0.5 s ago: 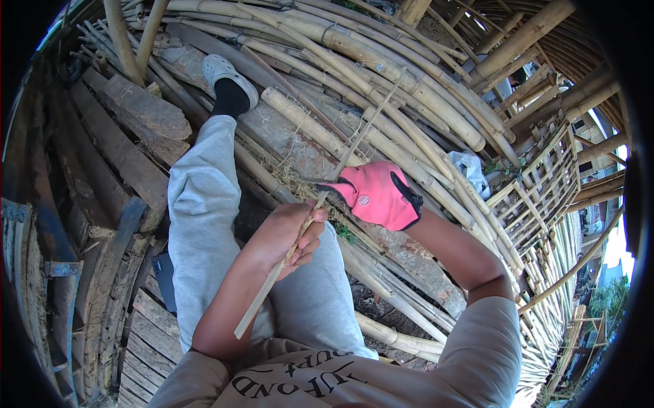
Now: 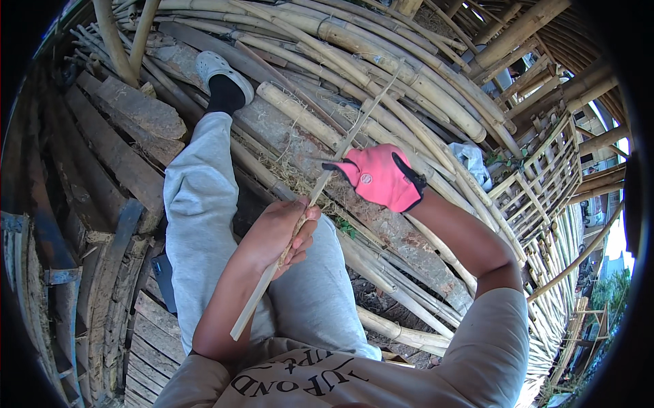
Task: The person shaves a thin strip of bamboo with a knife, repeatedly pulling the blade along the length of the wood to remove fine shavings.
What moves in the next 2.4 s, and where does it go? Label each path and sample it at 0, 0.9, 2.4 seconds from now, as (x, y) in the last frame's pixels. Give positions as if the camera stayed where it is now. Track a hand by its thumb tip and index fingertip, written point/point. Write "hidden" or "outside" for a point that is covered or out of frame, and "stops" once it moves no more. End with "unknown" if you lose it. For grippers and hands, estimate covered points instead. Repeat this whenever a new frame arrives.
thin bamboo strip: (317, 192) (306, 183) (218, 148)
small knife: (331, 160) (344, 125) (276, 186)
left hand: (304, 195)/(312, 216) (289, 190)/(299, 211) (232, 191)/(243, 193)
right hand: (339, 161)/(359, 160) (360, 129)/(376, 135) (292, 202)/(289, 215)

